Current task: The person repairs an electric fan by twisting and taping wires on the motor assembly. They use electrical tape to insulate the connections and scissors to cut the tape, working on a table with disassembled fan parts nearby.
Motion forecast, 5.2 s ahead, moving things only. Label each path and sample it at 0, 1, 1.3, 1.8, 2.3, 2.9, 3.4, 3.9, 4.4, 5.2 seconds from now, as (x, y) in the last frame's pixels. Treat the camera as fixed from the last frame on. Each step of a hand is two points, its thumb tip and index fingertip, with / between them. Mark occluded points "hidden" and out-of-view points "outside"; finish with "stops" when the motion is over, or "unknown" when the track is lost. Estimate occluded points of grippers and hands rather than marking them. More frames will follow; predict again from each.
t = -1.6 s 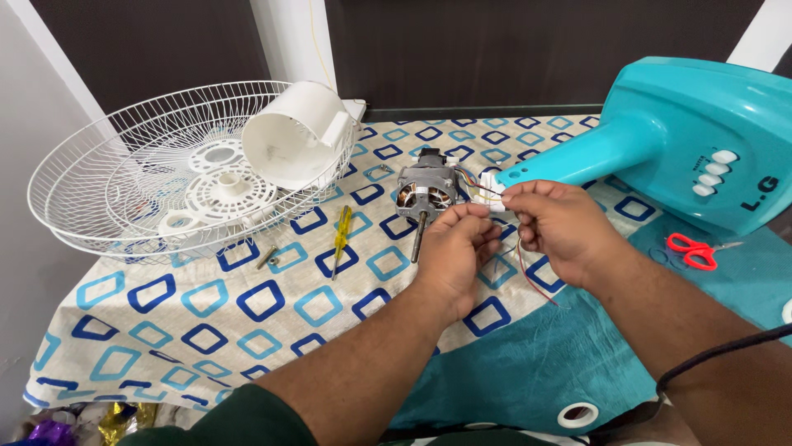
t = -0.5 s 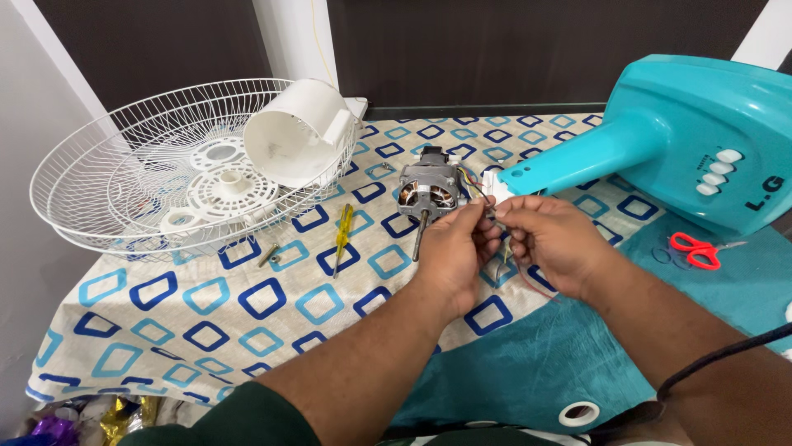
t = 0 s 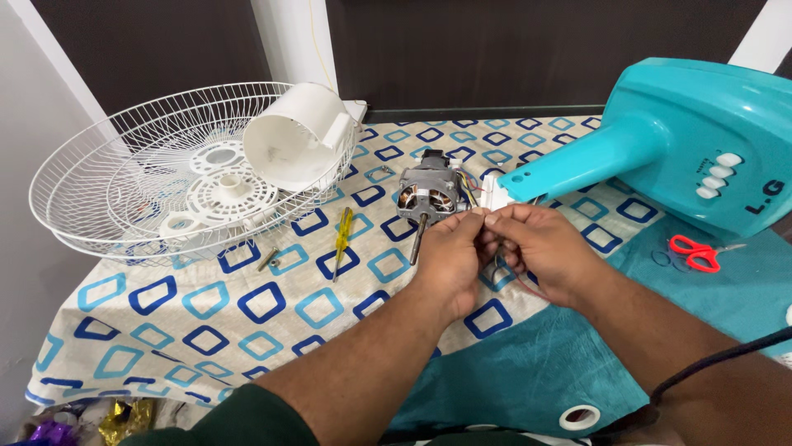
grey metal fan motor: (428, 191) (428, 191) (428, 191) (428, 191) (428, 191) (428, 191) (428, 191) (426, 175) (427, 175) (423, 181)
bundle of coloured wires: (501, 254) (508, 255) (506, 255) (504, 256) (505, 256) (517, 241) (504, 231) stops
left hand: (481, 211)/(490, 220) (499, 222)/(507, 225) (493, 218)/(502, 220) (485, 214)/(499, 231) (491, 215)/(500, 224) (483, 214)/(486, 220) (498, 217)/(488, 188) (465, 215)/(477, 212) (459, 224)/(457, 224) (446, 199)/(400, 179)
right hand: (493, 219)/(488, 233) (510, 216)/(510, 227) (506, 223)/(502, 232) (504, 226)/(498, 233) (506, 222)/(502, 233) (545, 196)/(537, 217) (559, 182)/(582, 168) (520, 228)/(510, 171) (543, 195)/(555, 191) (566, 176)/(554, 197)

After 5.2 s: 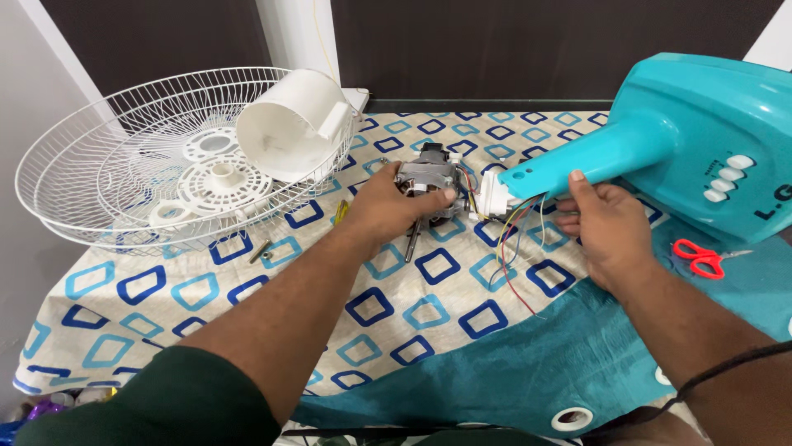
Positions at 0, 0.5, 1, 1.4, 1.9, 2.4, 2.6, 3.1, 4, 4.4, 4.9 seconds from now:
grey metal fan motor: (428, 178) (425, 184) (423, 185) (419, 181) (409, 180) (408, 177) (407, 181) (407, 180) (412, 178) (410, 176) (406, 138)
teal fan base: (683, 139) (680, 135) (677, 139) (682, 138) (693, 136) (695, 136) (691, 136) (693, 136) (725, 125) (684, 129) (678, 125)
white plastic neck joint: (494, 193) (492, 187) (491, 187) (494, 187) (505, 183) (505, 184) (500, 186) (500, 187) (548, 172) (508, 201) (496, 198)
left hand: (452, 197)/(404, 174) (460, 207)/(406, 179) (462, 207)/(405, 181) (457, 206)/(399, 174) (446, 200)/(389, 165) (445, 199)/(392, 161) (441, 203)/(391, 170) (441, 202)/(390, 171) (440, 197)/(389, 166) (438, 194)/(384, 163) (436, 158)/(382, 122)
right hand: (577, 174)/(564, 196) (586, 156)/(572, 185) (556, 155)/(538, 177) (563, 154)/(543, 175) (584, 147)/(552, 166) (583, 149)/(550, 172) (573, 154)/(545, 178) (572, 154)/(545, 180) (597, 143)/(584, 153) (546, 167)/(538, 174) (537, 167)/(539, 165)

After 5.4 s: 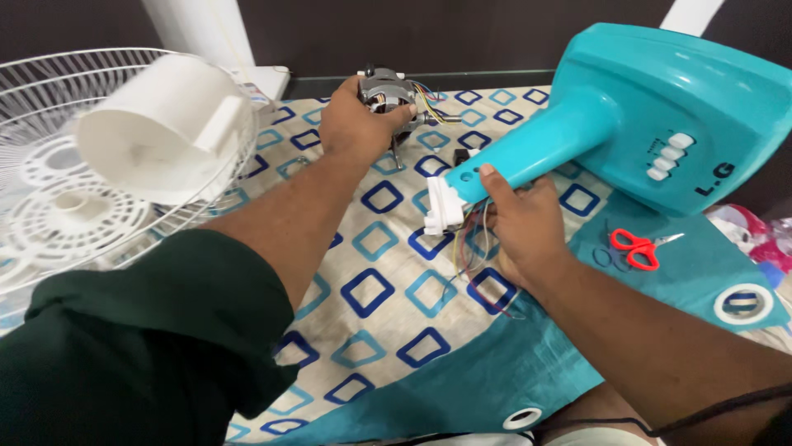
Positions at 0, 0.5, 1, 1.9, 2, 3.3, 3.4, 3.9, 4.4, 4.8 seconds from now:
grey metal fan motor: (389, 98) (395, 103) (477, 132) stops
teal fan base: (625, 118) (628, 109) (673, 122) (650, 131) (649, 135) (669, 147) (673, 150) (687, 162) stops
white plastic neck joint: (443, 206) (438, 203) (483, 196) (469, 203) (465, 202) (384, 191) stops
bundle of coloured wires: (470, 251) (470, 251) (470, 251) (470, 251) (470, 251) (470, 251) (470, 251) (470, 251) (523, 268) (515, 268)
left hand: (414, 114)/(379, 90) (408, 120)/(350, 80) (489, 213)/(458, 166) (481, 236)/(461, 182) (477, 233)/(456, 178) (462, 238)/(443, 181) (494, 263)/(481, 206) (511, 316)/(498, 258) (533, 294)/(518, 277) (511, 249)/(514, 279)
right hand: (486, 168)/(490, 164) (483, 165)/(491, 160) (524, 170)/(526, 169) (516, 216)/(479, 166) (516, 214)/(479, 165) (524, 236)/(491, 179) (527, 238)/(492, 176) (567, 222)/(566, 207) (526, 243)/(511, 241) (523, 238)/(502, 248)

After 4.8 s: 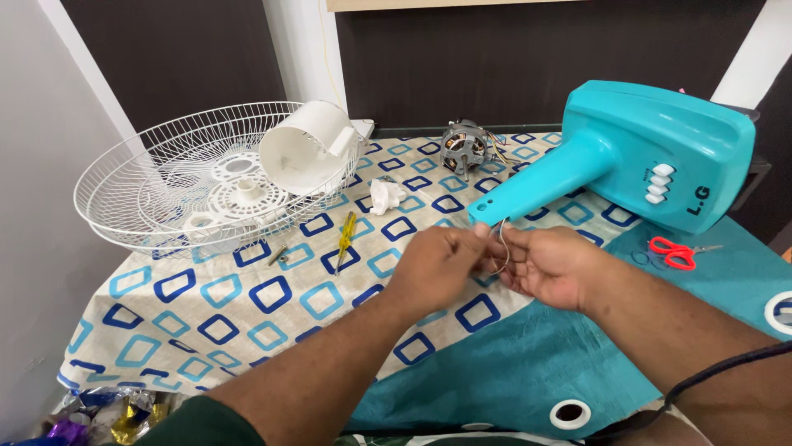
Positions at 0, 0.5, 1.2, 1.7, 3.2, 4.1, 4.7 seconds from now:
bundle of coloured wires: (497, 251) (476, 244) (460, 253) (494, 266) (509, 350) stops
left hand: (489, 228)/(496, 259) (491, 218)/(489, 241) (475, 238)/(478, 251) (499, 276)/(505, 293) (483, 258)/(472, 250) (588, 322)/(589, 287) (592, 329)/(591, 290)
right hand: (506, 231)/(489, 241) (484, 246)/(467, 256) (511, 225)/(504, 243) (506, 236)/(489, 253) (517, 200)/(533, 218) (513, 102)/(505, 63) (532, 85)/(532, 64)

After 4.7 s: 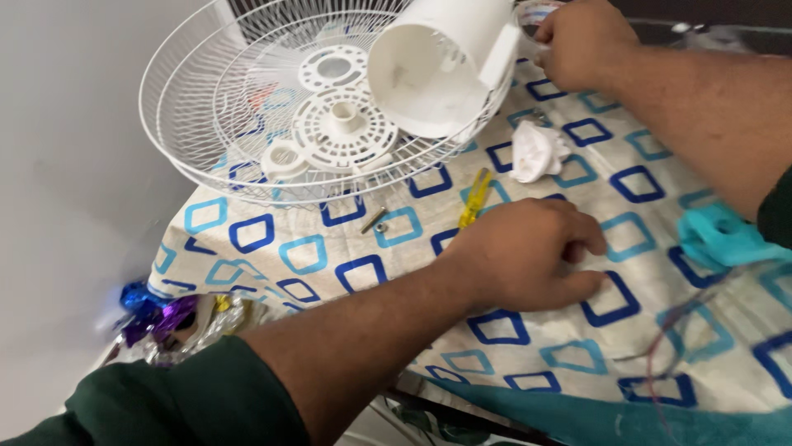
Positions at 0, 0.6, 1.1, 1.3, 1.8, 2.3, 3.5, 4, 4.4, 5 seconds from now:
roll of clear tape: (535, 25) (478, 115) (497, 139) (519, 127) (499, 174) (513, 193) (487, 211) (478, 201) (476, 194) (463, 193)
left hand: (594, 289)/(594, 254) (480, 254)/(473, 240) (455, 155)/(445, 132) (477, 154)/(493, 153) (516, 194)/(516, 180) (500, 206)/(498, 193) (437, 173)/(437, 165) (484, 191)/(492, 200) (464, 190)/(488, 191) (472, 185)/(488, 186)
right hand: (540, 59)/(541, 38) (496, 126)/(485, 120) (547, 100)/(515, 116) (580, 105)/(538, 113) (549, 157)/(534, 109) (517, 202)/(502, 172) (511, 220)/(508, 199) (487, 246)/(486, 235) (495, 232)/(481, 223) (499, 216)/(483, 214)

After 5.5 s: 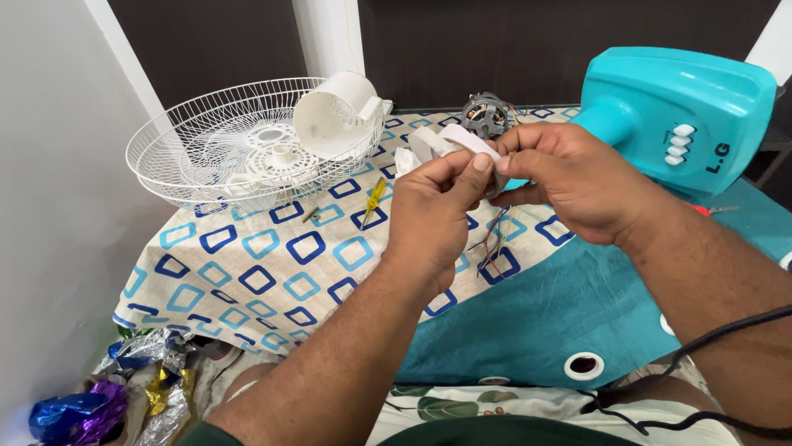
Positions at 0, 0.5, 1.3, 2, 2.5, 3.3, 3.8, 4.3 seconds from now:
roll of clear tape: (455, 155) (458, 163) (466, 168) (461, 168) (461, 167) (491, 201) (495, 220) (495, 220)
left hand: (486, 160)/(497, 159) (468, 154)/(484, 158) (495, 164)/(501, 184) (482, 161)/(492, 183) (483, 168)/(489, 187) (485, 179)/(481, 188) (467, 186)/(472, 181) (469, 200)/(465, 188)
right hand: (499, 159)/(484, 169) (496, 172)/(470, 167) (508, 160)/(507, 149) (498, 166)/(506, 147) (497, 169)/(508, 146) (493, 177)/(507, 155) (486, 188)/(491, 180) (488, 197)/(486, 184)

